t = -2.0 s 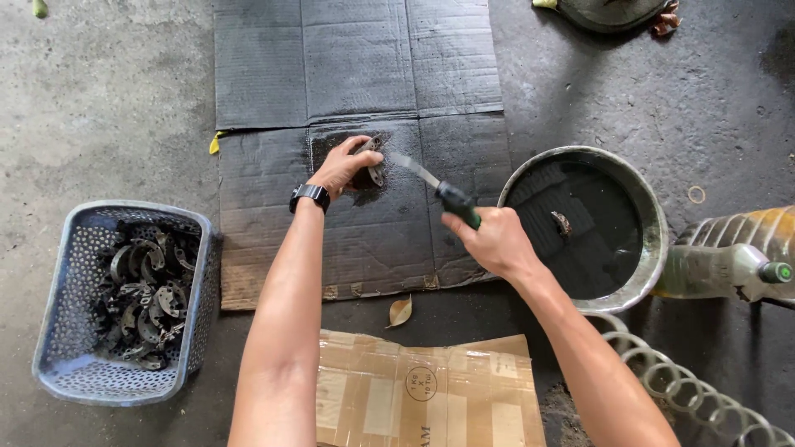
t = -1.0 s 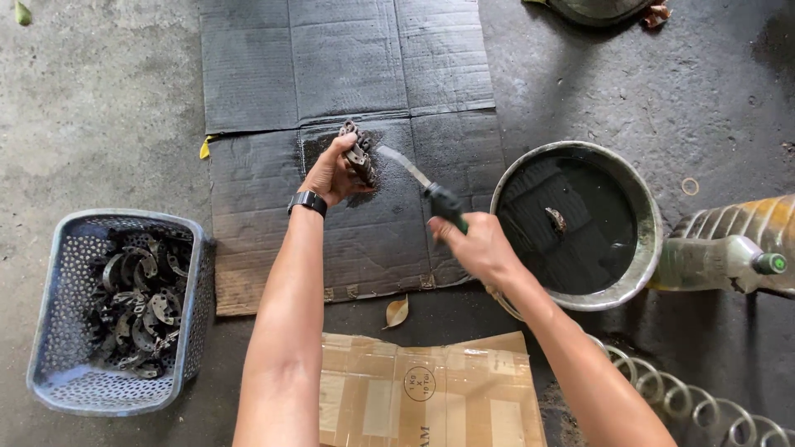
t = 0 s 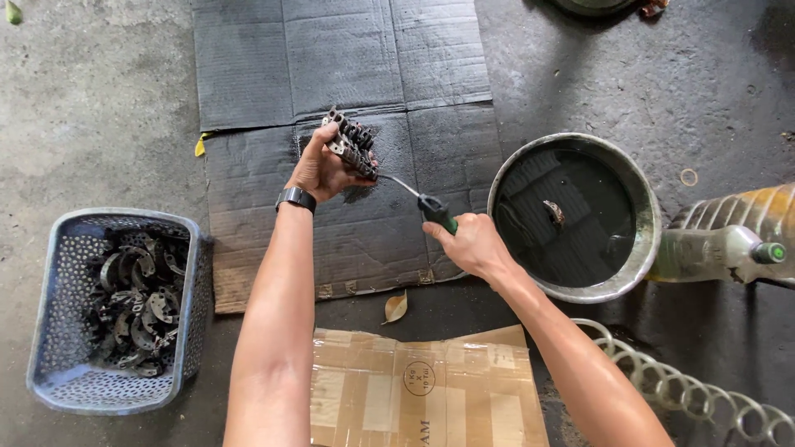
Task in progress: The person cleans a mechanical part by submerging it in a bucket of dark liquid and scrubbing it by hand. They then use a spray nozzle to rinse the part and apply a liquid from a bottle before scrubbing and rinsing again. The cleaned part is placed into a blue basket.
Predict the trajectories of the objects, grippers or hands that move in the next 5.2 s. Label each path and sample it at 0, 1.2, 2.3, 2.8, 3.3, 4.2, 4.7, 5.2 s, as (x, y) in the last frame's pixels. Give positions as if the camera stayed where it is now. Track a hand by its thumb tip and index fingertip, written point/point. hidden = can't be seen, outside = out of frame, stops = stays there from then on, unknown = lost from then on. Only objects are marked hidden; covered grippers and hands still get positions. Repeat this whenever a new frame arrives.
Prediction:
green-handled air spray gun: (435, 211) (434, 187) (441, 220) (414, 235) (385, 247) (388, 256) (403, 266) (403, 277)
stack of curved metal parts: (352, 144) (359, 154) (349, 166) (323, 146) (71, 268) hidden hidden hidden
left hand: (333, 125)/(360, 129) (345, 136)/(368, 138) (330, 141)/(358, 149) (310, 116)/(322, 123) (68, 265)/(52, 229) (136, 333)/(99, 300) (345, 281)/(341, 235) (374, 288)/(374, 245)
right hand: (425, 224)/(454, 241) (424, 202)/(453, 219) (431, 239)/(460, 264) (409, 260)/(417, 264) (388, 274)/(395, 259) (398, 276)/(400, 253) (427, 289)/(427, 265) (427, 283)/(428, 272)

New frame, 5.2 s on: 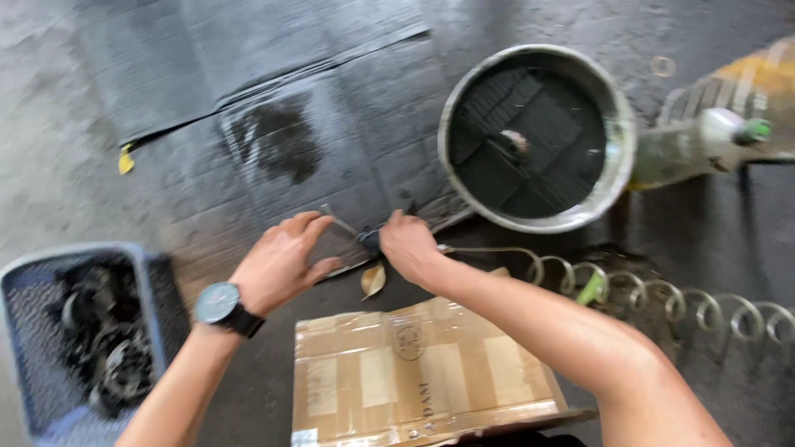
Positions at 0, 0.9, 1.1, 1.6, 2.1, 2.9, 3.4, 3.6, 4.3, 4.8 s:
curved metal part: (514, 143) (510, 150) (522, 170) (514, 151) (506, 131) hidden hidden hidden hidden hidden
left hand: (336, 263)/(327, 218) (487, 159)/(482, 143) (474, 162)/(470, 148) (458, 160)/(455, 149) (474, 156)/(468, 138) (477, 155)/(469, 139) (476, 152)/(471, 138) (481, 157)/(476, 144) (477, 158)/(470, 145) (477, 164)/(472, 154)
right hand: (398, 242)/(398, 231) (513, 161)/(523, 157) (524, 175)/(539, 169) (477, 140)/(481, 129) (519, 122)/(515, 118) (493, 143)/(501, 130) (525, 142)/(525, 127) (534, 140)/(529, 119) (496, 153)/(505, 142) (509, 123)/(500, 117)

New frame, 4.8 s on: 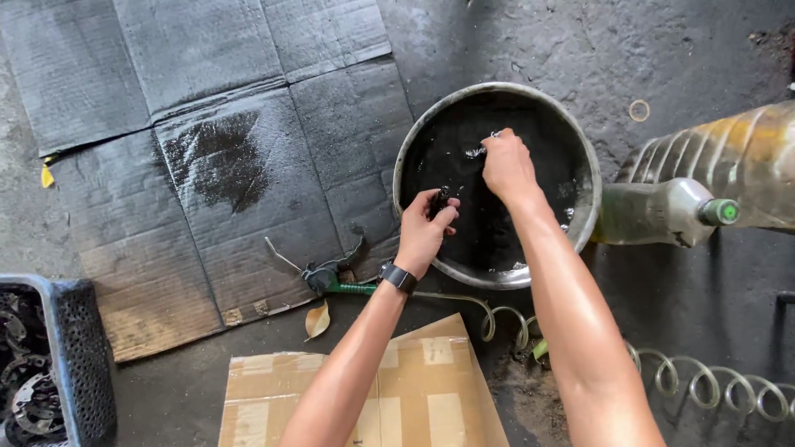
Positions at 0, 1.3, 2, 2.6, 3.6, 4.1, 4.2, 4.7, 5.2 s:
stack of wet black curved metal parts: (439, 201) (454, 206) (441, 202) (456, 202) (442, 205) (436, 203) (436, 202) (437, 201) (431, 200)
left hand: (453, 208)/(449, 194) (462, 211)/(465, 192) (457, 207)/(454, 194) (472, 207)/(473, 193) (456, 212)/(458, 193) (454, 209)/(453, 192) (453, 206)/(454, 189) stops
right hand: (495, 155)/(486, 146) (491, 158)/(493, 153) (506, 191)/(509, 179) (532, 167)/(531, 165) (493, 173)/(492, 161) (521, 211)/(533, 186) (530, 205)/(539, 186) (515, 188)/(508, 181) (517, 193)/(524, 184)

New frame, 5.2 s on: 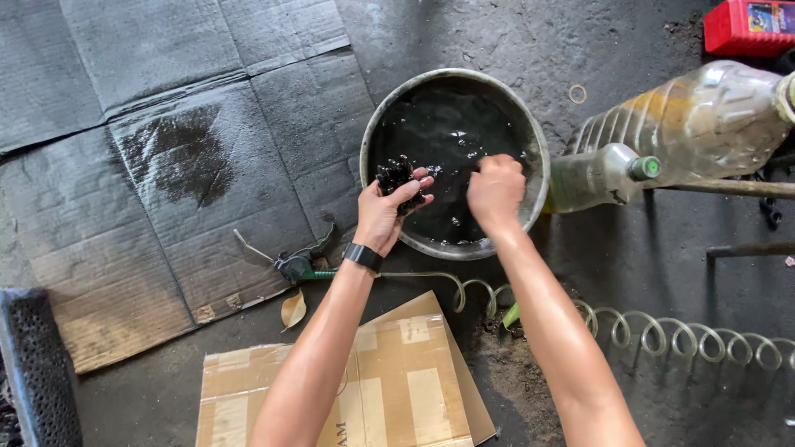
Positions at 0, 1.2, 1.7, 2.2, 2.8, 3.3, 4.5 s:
right hand: (475, 174)/(481, 165) (473, 173)/(475, 157) (396, 198)/(393, 188) (427, 189)/(426, 165) (467, 154)/(466, 152) (424, 176)/(419, 166) (465, 156)/(468, 140)

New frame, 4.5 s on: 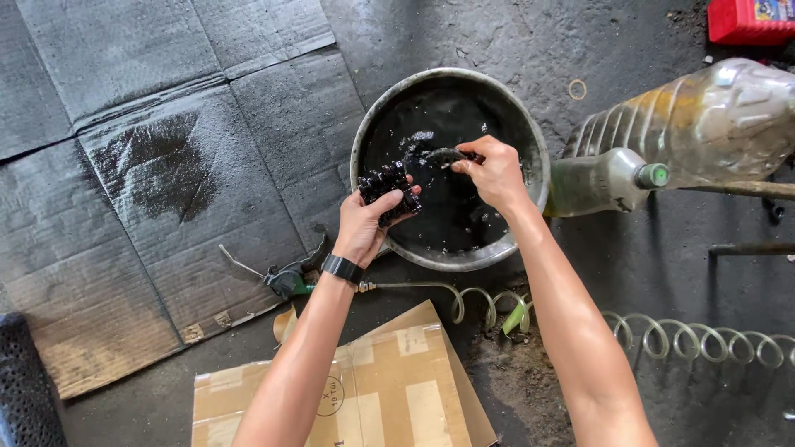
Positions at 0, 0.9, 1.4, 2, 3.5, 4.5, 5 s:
stack of wet black curved metal parts: (386, 190) (382, 189) (377, 188) (387, 189) (416, 177) (404, 193) (399, 195)
left hand: (396, 192)/(400, 175) (389, 189)/(391, 173) (384, 190)/(386, 174) (396, 191)/(401, 173) (365, 149)/(430, 153) (334, 151)/(402, 141) (361, 159)/(396, 162)
right hand: (457, 164)/(460, 147) (396, 185)/(401, 169) (421, 174)/(427, 158) (440, 178)/(451, 159) (399, 198)/(436, 144) (403, 234)/(417, 152) (399, 234)/(383, 175)

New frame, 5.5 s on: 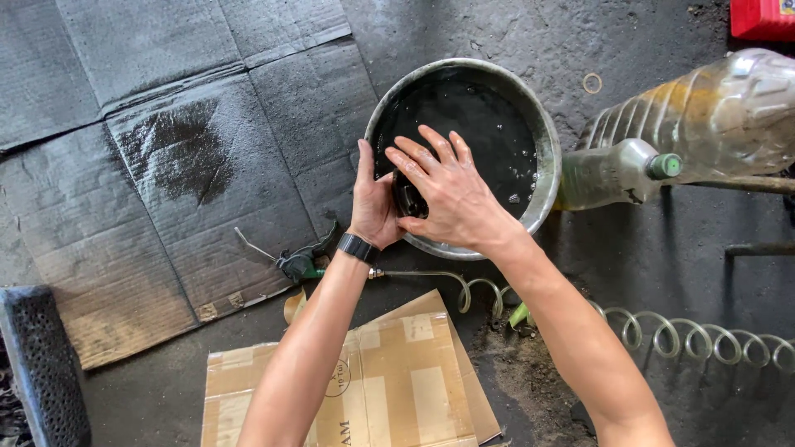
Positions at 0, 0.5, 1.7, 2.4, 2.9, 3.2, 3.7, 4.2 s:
stack of wet black curved metal parts: (409, 194) (403, 175) (383, 175) (401, 169) (408, 163) (410, 170) (432, 166) (411, 178)
curved metal part: hidden hidden (448, 164) (407, 169) hidden hidden hidden hidden
left hand: (359, 143)/(429, 159) (332, 140)/(416, 136) (324, 145)/(392, 142) (345, 140)/(415, 138) (340, 143)/(417, 133) (335, 139)/(423, 134) (389, 132)/(441, 140) (356, 142)/(419, 136)
right hand: (403, 226)/(388, 153) (408, 207)/(406, 189) (471, 161)/(472, 157) (422, 181)/(419, 168) (387, 191)/(398, 180) (413, 175)/(446, 136) (413, 192)/(469, 126) (441, 146)/(435, 127)

